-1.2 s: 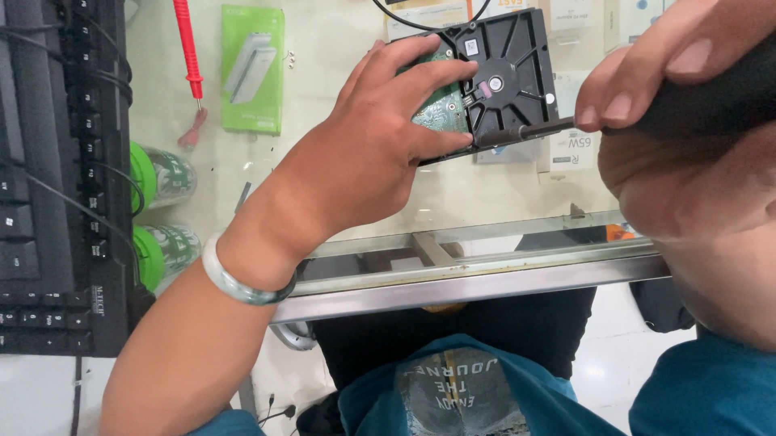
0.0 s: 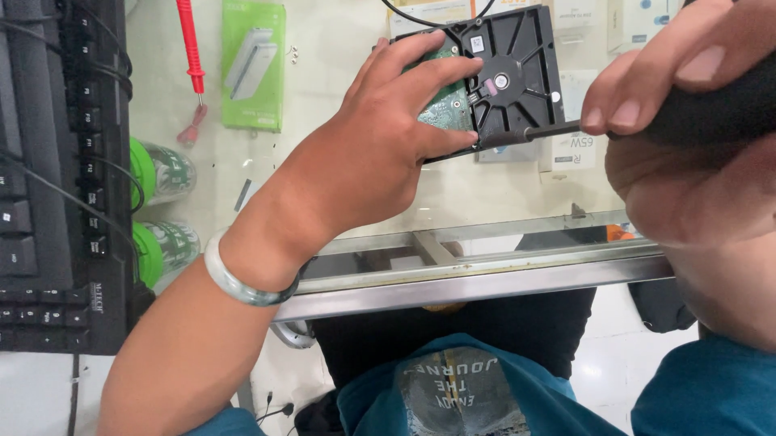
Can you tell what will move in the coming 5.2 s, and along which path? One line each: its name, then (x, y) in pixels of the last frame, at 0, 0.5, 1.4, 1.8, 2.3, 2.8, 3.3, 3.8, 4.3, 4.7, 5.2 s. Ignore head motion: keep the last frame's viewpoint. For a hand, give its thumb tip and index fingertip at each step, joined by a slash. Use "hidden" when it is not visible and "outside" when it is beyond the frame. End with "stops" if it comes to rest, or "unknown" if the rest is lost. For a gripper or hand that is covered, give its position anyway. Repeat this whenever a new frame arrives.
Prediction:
black screwdriver: (685, 111) (683, 98) (714, 40) (705, 64) (676, 33) (679, 37) (684, 55) (684, 43) (679, 46) (664, 59) (662, 56)
left hand: (399, 133)/(475, 143) (402, 134)/(475, 143) (422, 139)/(468, 141) (422, 138)/(464, 142) (415, 139)/(466, 141) stops
right hand: outside/(699, 76) (764, 148)/(656, 65) (763, 145)/outside (585, 170)/outside (659, 153)/outside outside (733, 151)/(698, 57) (727, 131)/outside (698, 101)/(615, 10) (687, 128)/(700, 146) (716, 130)/(652, 54)

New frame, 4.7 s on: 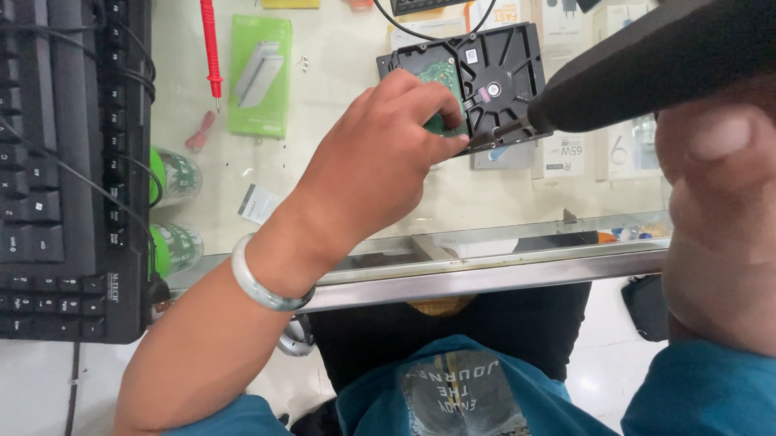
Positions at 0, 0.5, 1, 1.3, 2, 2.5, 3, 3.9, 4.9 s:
black hard drive with green circuit board: (469, 90) (467, 89) (473, 95) (472, 95) (479, 123) stops
black screwdriver: (637, 70) (633, 67) (629, 75) (626, 76) (614, 82) (600, 122) (607, 120) (599, 123) (716, 32)
left hand: (414, 141)/(459, 143) (416, 140)/(458, 141) (420, 142)/(461, 144) (429, 144)/(460, 144) (420, 176)/(452, 138) (437, 168)/(419, 165) (439, 167)/(421, 167) (441, 161)/(428, 160) (456, 182)/(442, 95)
right hand: (657, 129)/(672, 148) (679, 130)/(625, 66) (596, 139)/(587, 35) (565, 130)/(577, 38) (602, 136)/(602, 58) (534, 171)/(596, 62) (550, 150)/(620, 64) (538, 166)/(635, 55) (699, 49)/(715, 2)

